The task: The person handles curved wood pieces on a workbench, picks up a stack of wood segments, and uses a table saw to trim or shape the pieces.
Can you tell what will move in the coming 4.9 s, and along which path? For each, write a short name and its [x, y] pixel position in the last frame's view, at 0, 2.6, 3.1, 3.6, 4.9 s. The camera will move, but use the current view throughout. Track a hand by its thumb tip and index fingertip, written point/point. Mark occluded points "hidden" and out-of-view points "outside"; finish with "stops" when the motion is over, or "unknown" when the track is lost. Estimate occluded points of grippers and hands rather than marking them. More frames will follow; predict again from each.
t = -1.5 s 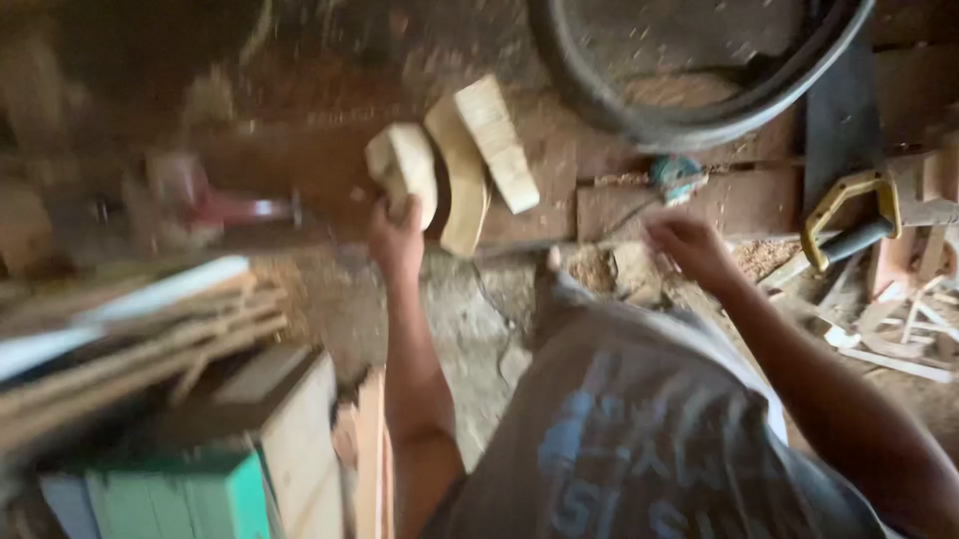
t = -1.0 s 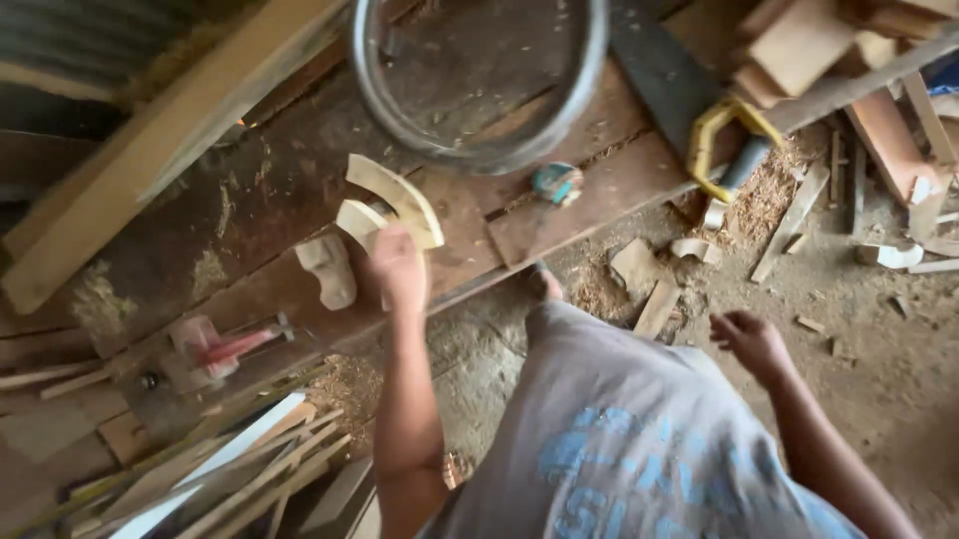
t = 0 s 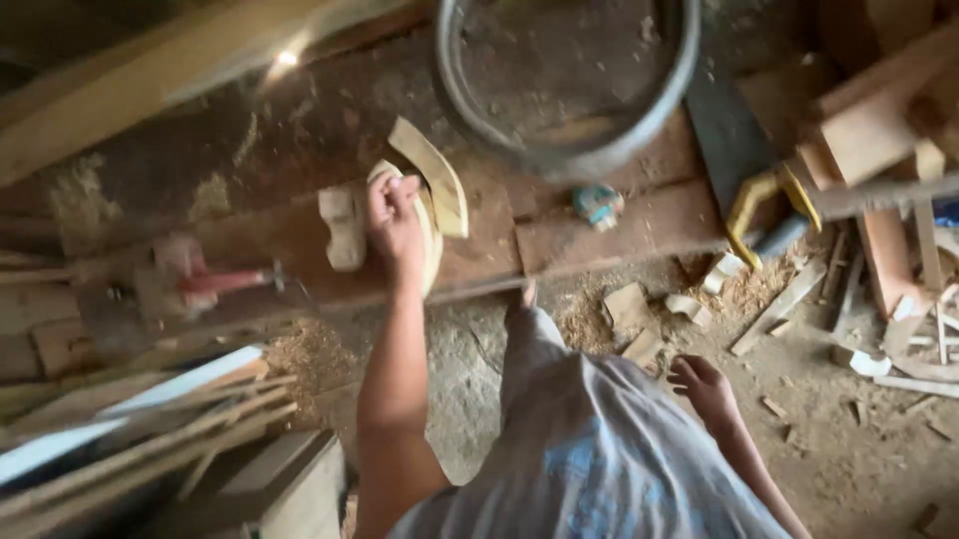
right hand: [680, 363]/[676, 358] [615, 13]/outside unknown

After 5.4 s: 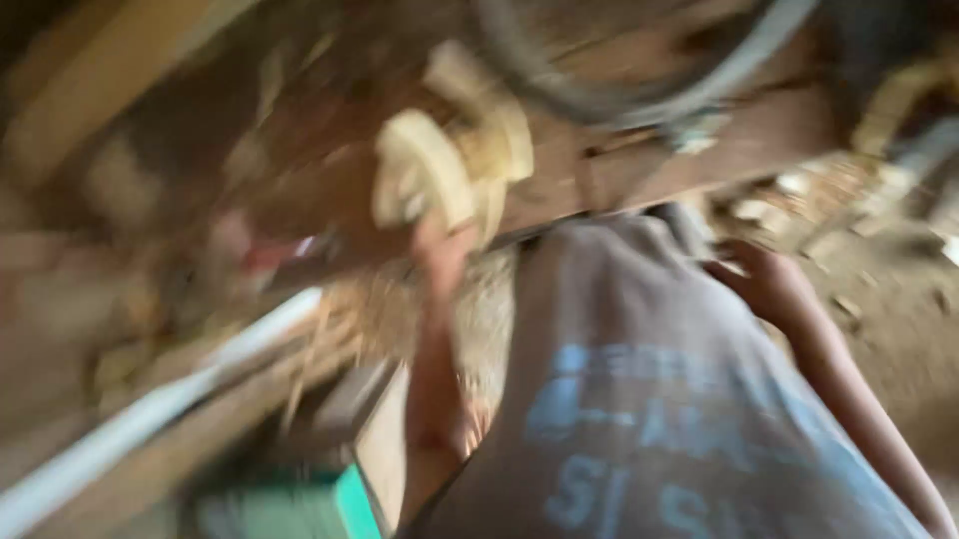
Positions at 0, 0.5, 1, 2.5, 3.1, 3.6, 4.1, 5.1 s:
pale curved wood segment: [432, 165] [424, 192] stops
left hand: [473, 228]/[446, 213] [612, 266]/[607, 267] [936, 469]/[912, 457] outside outside outside outside outside
right hand: [709, 273]/[719, 252] [723, 289]/[722, 283] [945, 491]/[951, 474] outside outside outside outside outside

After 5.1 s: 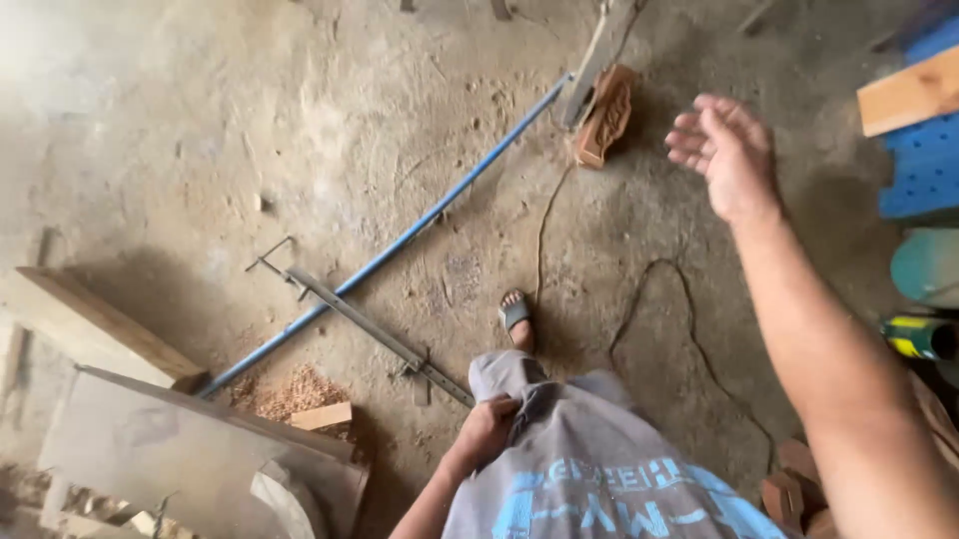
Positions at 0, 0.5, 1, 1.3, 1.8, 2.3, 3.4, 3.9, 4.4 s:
large greyish curved wood piece: [288, 502] [288, 502] [288, 502] [288, 502] [288, 502] outside outside stops
left hand: [512, 409]/[512, 400] [561, 370]/[542, 358] [620, 427]/[613, 418] [627, 500]/[625, 493] outside outside outside outside outside
right hand: [713, 110]/[702, 101] outside [564, 72]/[567, 68] [485, 295]/[485, 288] [316, 491]/[339, 452] outside outside outside outside

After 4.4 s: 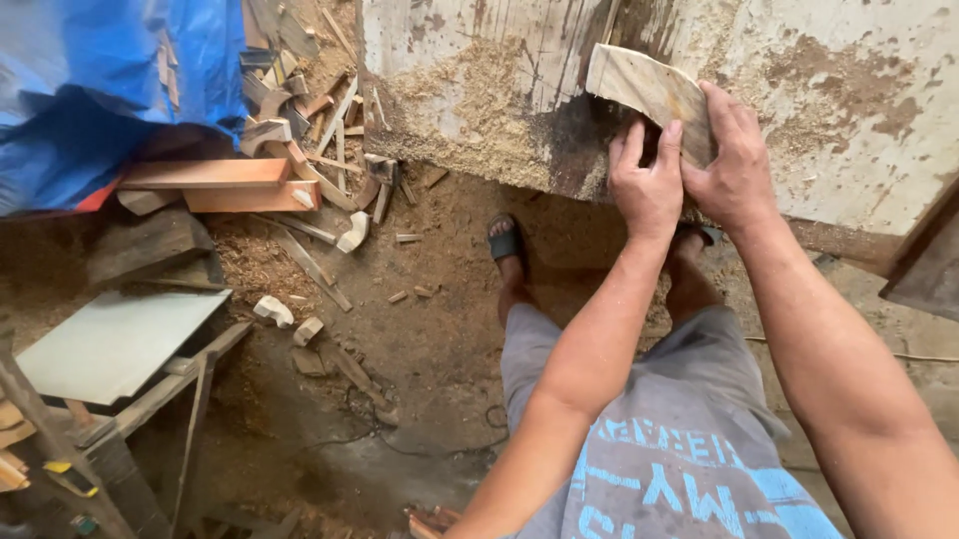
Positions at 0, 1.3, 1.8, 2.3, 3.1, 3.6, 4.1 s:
large greyish curved wood piece: [653, 94] [670, 66] [672, 53] [658, 48] [666, 25] outside [650, 109]
left hand: [678, 122]/[647, 114] [684, 101]/[654, 97] [688, 89]/[657, 87] [694, 82]/[660, 77] [704, 62]/[677, 59] [718, 22]/[681, 20] [684, 141]/[650, 128]
right hand: [674, 137]/[709, 79] [680, 116]/[716, 57] [682, 107]/[719, 43] [685, 97]/[725, 33] [696, 81]/[741, 16] [710, 44]/outside [681, 151]/[711, 98]

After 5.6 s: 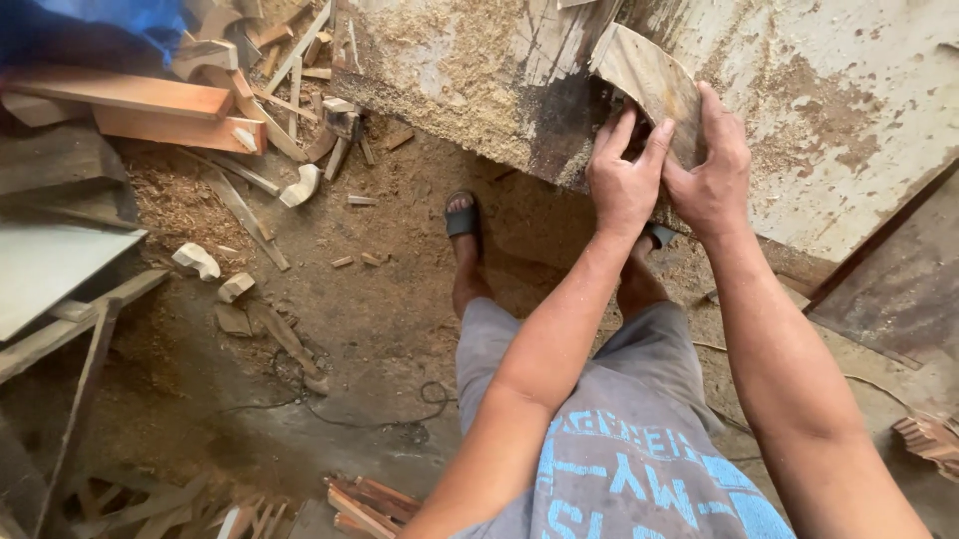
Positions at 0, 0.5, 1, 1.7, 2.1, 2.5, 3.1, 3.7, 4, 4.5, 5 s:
large greyish curved wood piece: [650, 82] [652, 74] [659, 66] [673, 48] [679, 35] [684, 12] outside [727, 169] [654, 172] [608, 165] [543, 99]
left hand: [672, 125]/[637, 101] [672, 118]/[639, 96] [682, 108]/[652, 91] [690, 84]/[657, 73] [695, 73]/[650, 67] [703, 57]/[662, 50] [647, 40]/[622, 24] [515, 213]/[509, 212] [636, 268]/[619, 247] [583, 218]/[570, 164] [484, 125]/[497, 78]
right hand: [664, 135]/[708, 83] [667, 128]/[710, 75] [676, 118]/[719, 68] [684, 105]/[729, 46] [689, 94]/[735, 37] [695, 77]/[744, 13] [739, 68]/outside [696, 222]/[762, 159] [668, 217]/[707, 179] [608, 210]/[594, 198] [493, 120]/[515, 121]

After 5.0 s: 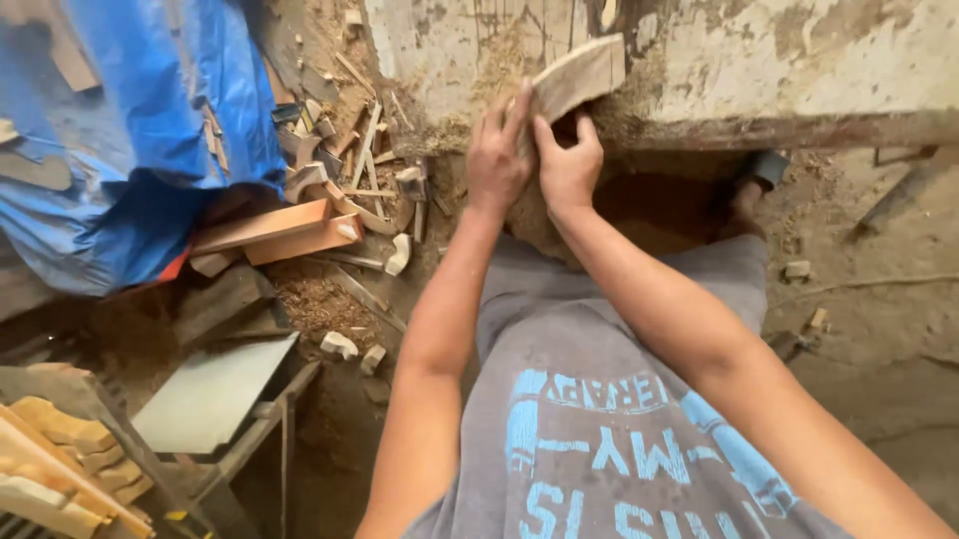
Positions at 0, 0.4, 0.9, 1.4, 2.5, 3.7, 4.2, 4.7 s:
large greyish curved wood piece: [574, 81] [563, 46] [559, 37] [561, 29] [558, 13] outside outside outside
left hand: [530, 129]/[525, 80] [516, 92]/[520, 46] [508, 84]/[518, 36] [509, 76]/[518, 27] [510, 59]/[513, 9] [499, 32]/outside [497, 19]/outside outside
right hand: [534, 119]/[556, 113] [521, 92]/[542, 108] [516, 82]/[533, 107] [516, 71]/[531, 101] [514, 52]/[528, 87] [515, 24]/[520, 54] [513, 10]/[518, 40] [573, 12]/[577, 7]

